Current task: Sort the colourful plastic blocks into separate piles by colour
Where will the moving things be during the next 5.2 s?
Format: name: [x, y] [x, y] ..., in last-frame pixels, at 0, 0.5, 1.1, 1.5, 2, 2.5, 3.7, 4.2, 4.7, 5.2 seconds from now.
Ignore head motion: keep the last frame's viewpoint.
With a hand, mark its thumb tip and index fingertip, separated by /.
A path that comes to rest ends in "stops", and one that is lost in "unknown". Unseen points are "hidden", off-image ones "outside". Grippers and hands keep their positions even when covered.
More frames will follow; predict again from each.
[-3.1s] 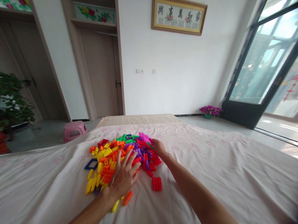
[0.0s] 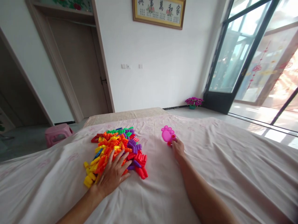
pink plastic toy plate: [168, 134] [129, 143] [71, 165] [71, 166] [73, 165] [75, 164] [80, 159] [80, 158] [80, 158] [83, 157]
left hand: [128, 171]/[132, 161] [125, 146]/[123, 139] [68, 168]/[69, 165] [70, 168]/[73, 163] [74, 167]/[75, 162] [75, 168]/[77, 164] [83, 161]/[80, 161] [82, 161]/[80, 162] [82, 161]/[80, 162] [81, 157]/[81, 153]
right hand: [169, 141]/[167, 143] [140, 149]/[137, 151] [171, 151]/[172, 146] [173, 150]/[174, 146] [173, 150]/[174, 147] [173, 150]/[174, 147] [142, 146]/[141, 141] [140, 147]/[142, 146] [143, 145]/[142, 145] [140, 140]/[141, 143]

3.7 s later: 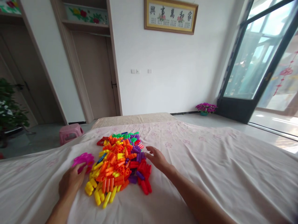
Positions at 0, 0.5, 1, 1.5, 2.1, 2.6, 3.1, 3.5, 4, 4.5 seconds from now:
purple tube block: hidden [145, 153] [147, 151] [146, 149] [132, 152] [157, 148] [164, 145] [175, 143] [159, 143] [145, 153]
left hand: [86, 165]/[84, 164] [86, 164]/[84, 164] [86, 165]/[84, 165] [85, 161]/[85, 157] [132, 154]/[132, 152] [118, 151]/[118, 144] [77, 165]/[75, 162] [80, 165]/[80, 164] [84, 164]/[85, 163] [83, 164]/[85, 163]
right hand: [146, 155]/[146, 149] [144, 156]/[146, 155] [147, 154]/[147, 153] [145, 148]/[146, 152] [137, 153]/[136, 151] [157, 151]/[155, 145] [162, 147]/[163, 143] [173, 144]/[177, 142] [159, 145]/[159, 142] [145, 148]/[142, 146]

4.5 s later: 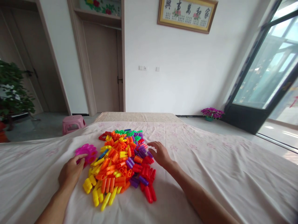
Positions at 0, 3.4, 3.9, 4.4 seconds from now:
purple tube block: hidden [178, 140] [188, 142] [187, 143]
right hand: [150, 149]/[147, 146] [181, 139]/[180, 136] [189, 144]/[191, 142] [185, 143]/[184, 141]

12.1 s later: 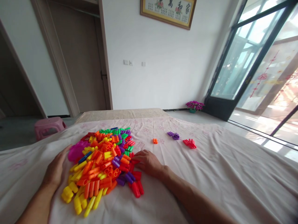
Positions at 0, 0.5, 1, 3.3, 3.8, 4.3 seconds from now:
red tube block: [134, 162] [175, 137] [189, 142] hidden hidden hidden
orange tube block: [125, 161] [125, 161] [125, 161] [125, 161] [126, 159] [154, 142]
right hand: [135, 166]/[132, 162] [179, 136]/[175, 134] [190, 140]/[187, 139] [152, 150]/[148, 147] [125, 162]/[125, 153] [154, 146]/[153, 139]

